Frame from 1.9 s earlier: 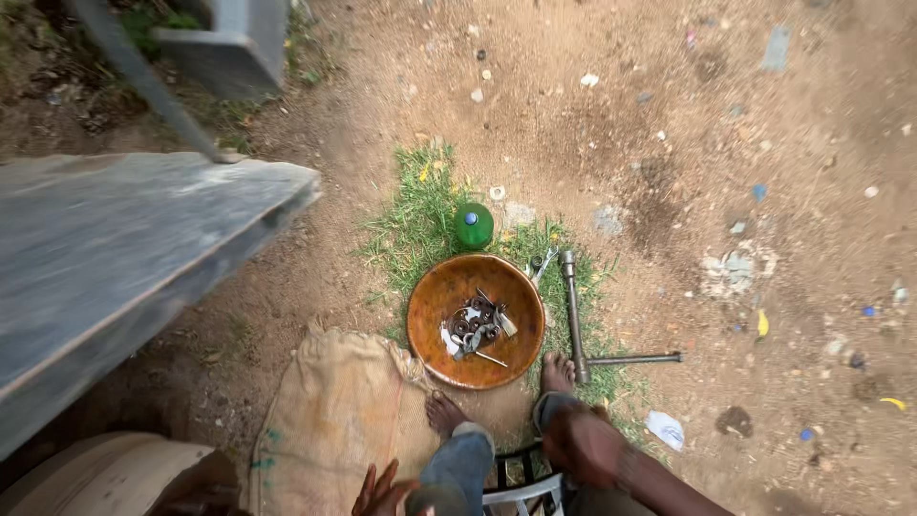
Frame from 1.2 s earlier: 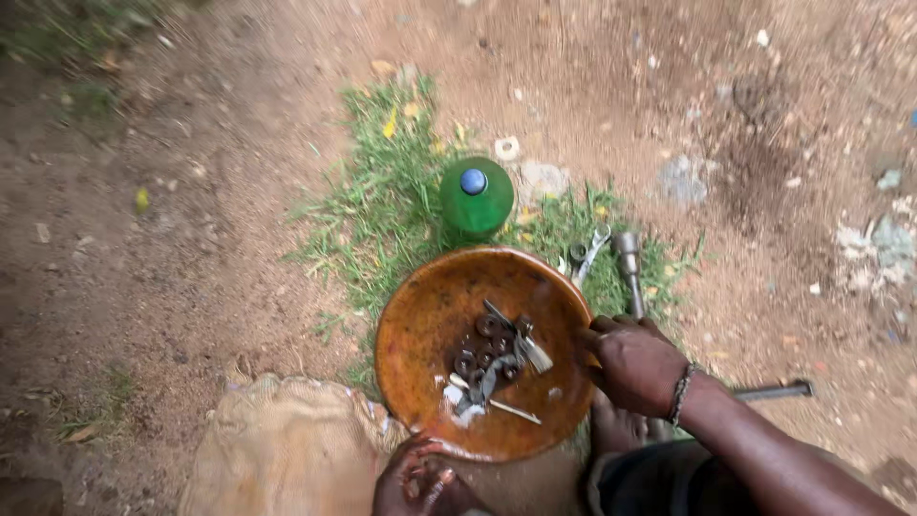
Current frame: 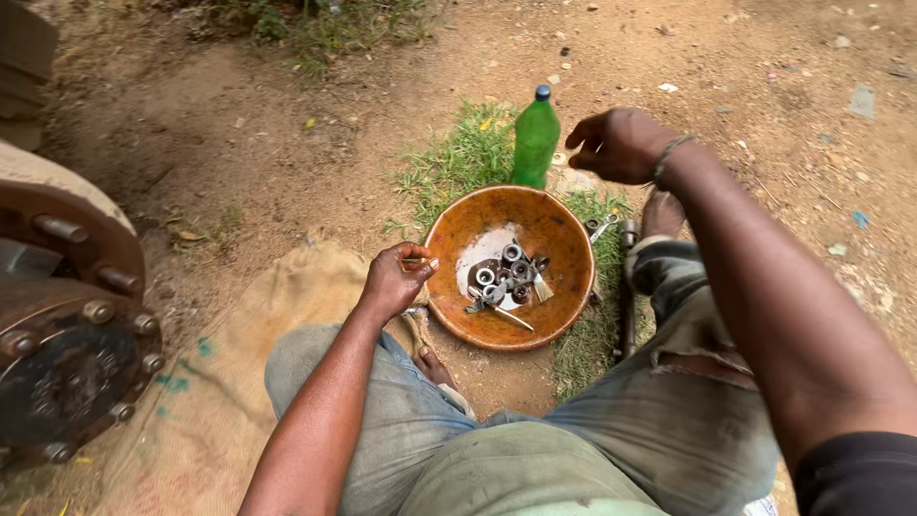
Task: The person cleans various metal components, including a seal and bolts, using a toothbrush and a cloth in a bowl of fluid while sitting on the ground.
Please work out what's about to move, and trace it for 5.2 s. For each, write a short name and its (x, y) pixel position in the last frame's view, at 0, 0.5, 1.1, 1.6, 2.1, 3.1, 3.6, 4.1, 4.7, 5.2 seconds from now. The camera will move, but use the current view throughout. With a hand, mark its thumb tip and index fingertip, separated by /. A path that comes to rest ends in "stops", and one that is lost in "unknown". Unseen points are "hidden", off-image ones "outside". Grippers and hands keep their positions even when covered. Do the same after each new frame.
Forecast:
white toothbrush: (513, 318) (513, 318) (513, 318) (513, 318) (513, 318) (512, 295) (535, 247) (501, 292) (463, 212) (459, 206)
dark metal lug nut: hidden hidden hidden hidden (465, 276) (449, 231) (449, 217) (445, 223) (456, 214) (454, 211)
small gray cloth rag: (494, 294) (494, 294) (494, 294) (477, 280) (463, 240) (504, 197) stops
left hand: (437, 263)/(429, 255) (424, 229)/(422, 221) (441, 230)/(444, 231) (462, 256)/(459, 258) (457, 279)/(463, 269) (449, 215)/(451, 218) (447, 201)/(450, 206) (439, 204)/(445, 212) (445, 196)/(457, 201) (452, 190)/(462, 194)
right hand: (575, 159)/(573, 148) (519, 288)/(522, 280) (514, 301)/(515, 297) (502, 288)/(501, 295) (468, 266)/(464, 273) (536, 304)/(535, 304) (559, 258)/(555, 259) (514, 306)/(511, 303) (484, 238)/(473, 223) (486, 227)/(462, 216)

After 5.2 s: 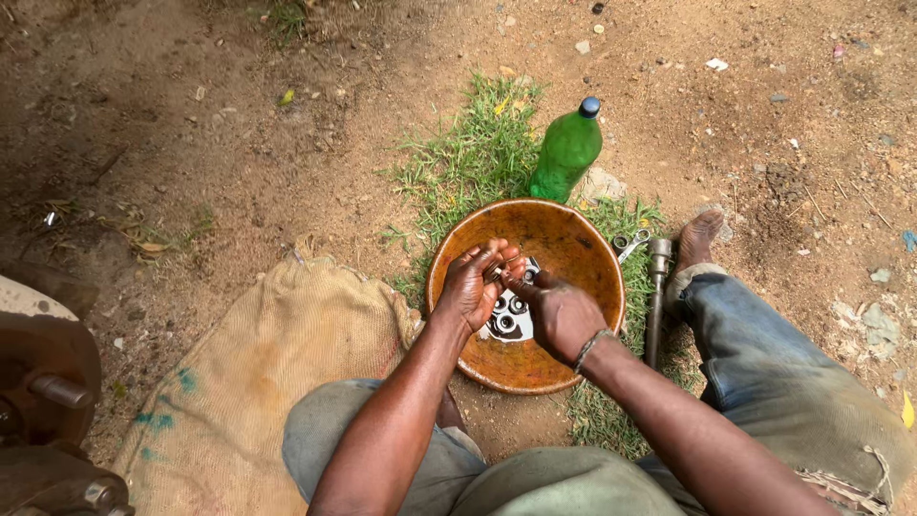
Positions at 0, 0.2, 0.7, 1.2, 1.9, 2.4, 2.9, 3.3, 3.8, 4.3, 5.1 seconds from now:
white toothbrush: (506, 280) (501, 288) (511, 268) (503, 280) (508, 281) (501, 290) (497, 292) (486, 294) (518, 313) (485, 301) (523, 323)
dark metal lug nut: (493, 271) (488, 263) (496, 260) (499, 256) (498, 261) (489, 267) (486, 263) (476, 260) (479, 266) (476, 276) (482, 268)
left hand: (492, 245)/(502, 245) (486, 240)/(498, 235) (494, 240)/(495, 235) (485, 243)/(496, 238) (493, 249)/(495, 237) (489, 246)/(494, 232) (478, 240)/(486, 234) (463, 238)/(471, 238) (477, 239)/(485, 233) (482, 237)/(493, 225) (483, 242)/(482, 235)
right hand: (538, 306)/(506, 286) (519, 304)/(502, 282) (543, 301)/(512, 280) (524, 297)/(511, 273) (521, 298)/(504, 285) (516, 305)/(501, 284) (511, 315)/(493, 299) (518, 329)/(492, 304) (517, 307)/(499, 283) (516, 317)/(493, 302) (512, 326)/(490, 304)

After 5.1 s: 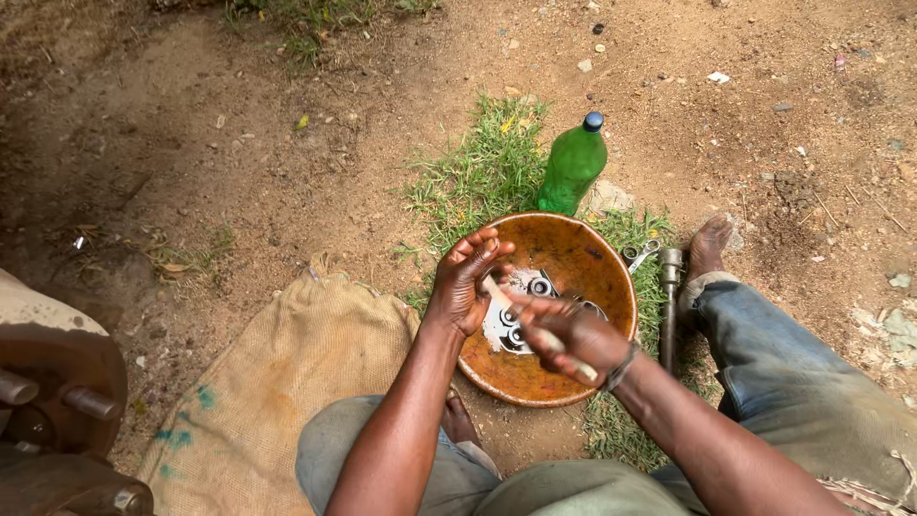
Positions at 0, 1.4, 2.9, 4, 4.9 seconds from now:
white toothbrush: (532, 324) (543, 296) (503, 283) (505, 306) (482, 284)
dark metal lug nut: (490, 274) (499, 277) (480, 270) (477, 282) (469, 276)
left hand: (490, 248)/(490, 242) (494, 243)/(504, 260) (430, 241)/(475, 253) (412, 239)/(471, 245) (454, 248)/(450, 243)
right hand: (521, 329)/(499, 309) (567, 327)/(550, 299) (520, 313)/(508, 304) (525, 325)/(506, 313) (500, 317)/(484, 297)

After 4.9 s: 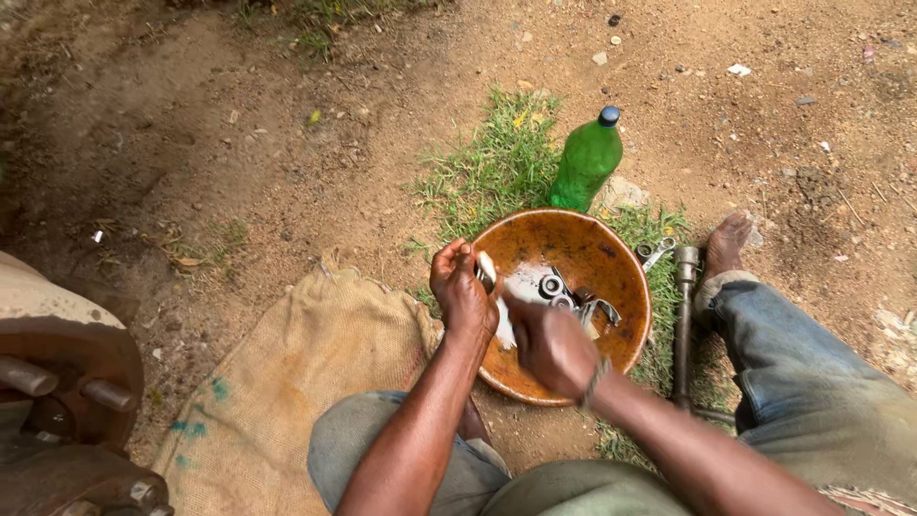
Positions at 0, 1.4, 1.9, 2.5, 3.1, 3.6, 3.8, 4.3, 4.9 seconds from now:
white toothbrush: (494, 284) (539, 275) (526, 295) (522, 309) (512, 277) (502, 316) (516, 278) (513, 282) (520, 293)
dark metal lug nut: (481, 275) (509, 280) (504, 278) (490, 274) (487, 265) (480, 268) (497, 265) (507, 272) (514, 286)
left hand: (467, 246)/(462, 241) (502, 251)/(501, 253) (491, 249)/(509, 260) (476, 243)/(502, 250) (471, 238)/(500, 242) (456, 247)/(485, 252) (469, 250)/(510, 260) (492, 255)/(513, 260) (521, 265)/(528, 251)
right hand: (514, 317)/(496, 297) (559, 310)/(543, 287) (554, 334)/(532, 306) (542, 340)/(526, 312) (538, 326)/(521, 319) (531, 348)/(514, 340) (534, 315)/(523, 300) (553, 319)/(522, 288) (549, 327)/(523, 296)

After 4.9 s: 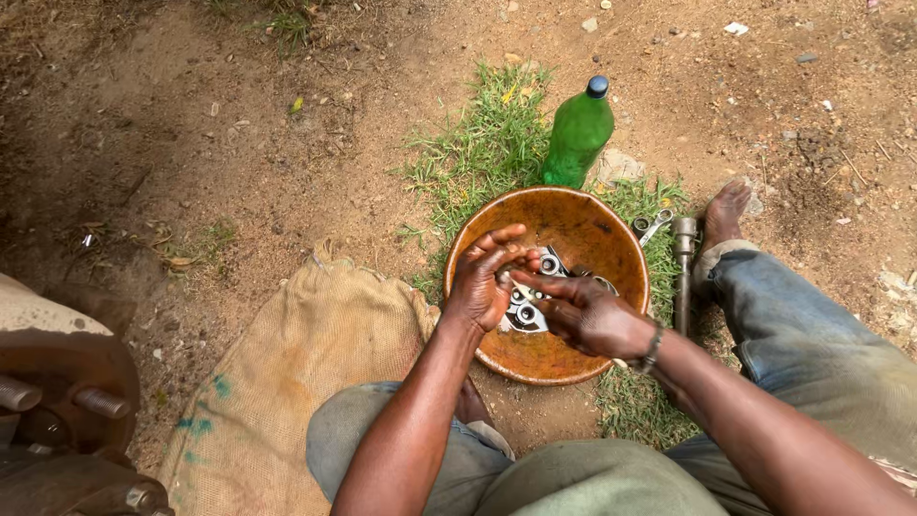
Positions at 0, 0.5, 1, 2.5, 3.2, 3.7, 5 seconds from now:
white toothbrush: (510, 278) (506, 288) (550, 353) (520, 287) (564, 296) (505, 283) (512, 302)
dark metal lug nut: (504, 271) (498, 268) (494, 266) (501, 268) (517, 243) (503, 269) (507, 272)
left hand: (511, 249)/(518, 234) (508, 253)/(505, 242) (498, 251)/(490, 243) (496, 244)/(514, 241) (503, 249)/(509, 228) (494, 230)/(507, 238) (518, 246)/(518, 228)
right hand: (541, 311)/(513, 280) (528, 316)/(508, 292) (561, 360)/(560, 362) (541, 305)/(523, 281) (556, 277)/(530, 251) (537, 316)/(513, 281) (540, 330)/(510, 298)

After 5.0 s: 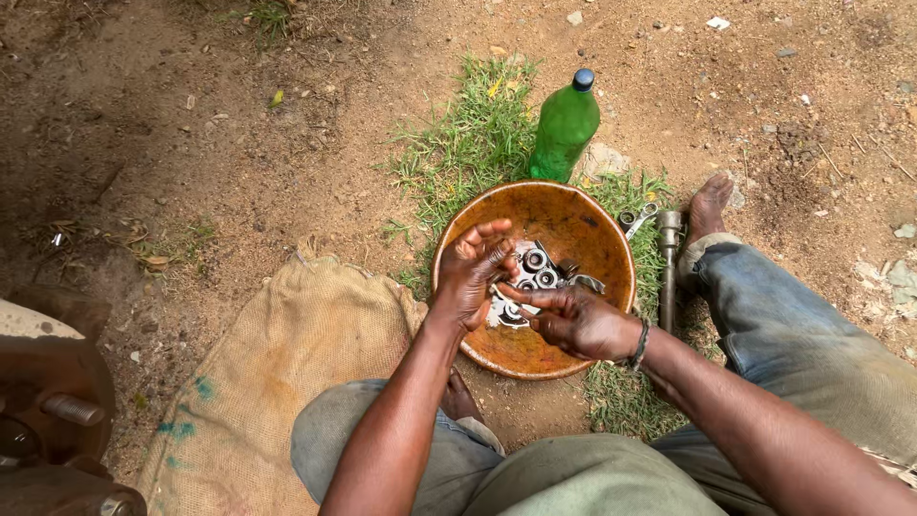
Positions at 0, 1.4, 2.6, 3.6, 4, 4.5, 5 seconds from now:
white toothbrush: (503, 298) (538, 293) (505, 276) (501, 259) (500, 284) (507, 293) (514, 268)
dark metal lug nut: (499, 268) (480, 267) (483, 266) (487, 248) (478, 254) (487, 271) (496, 261)
left hand: (509, 242)/(509, 224) (487, 252)/(481, 256) (488, 243)/(490, 250) (496, 239)/(494, 224) (477, 230)/(495, 225) (500, 248)/(499, 243) (496, 246)/(501, 234)
right hand: (532, 326)/(501, 294) (559, 320)/(541, 294) (537, 305)/(508, 274) (537, 291)/(519, 273) (516, 306)/(497, 282) (533, 318)/(511, 290) (535, 291)/(519, 269)

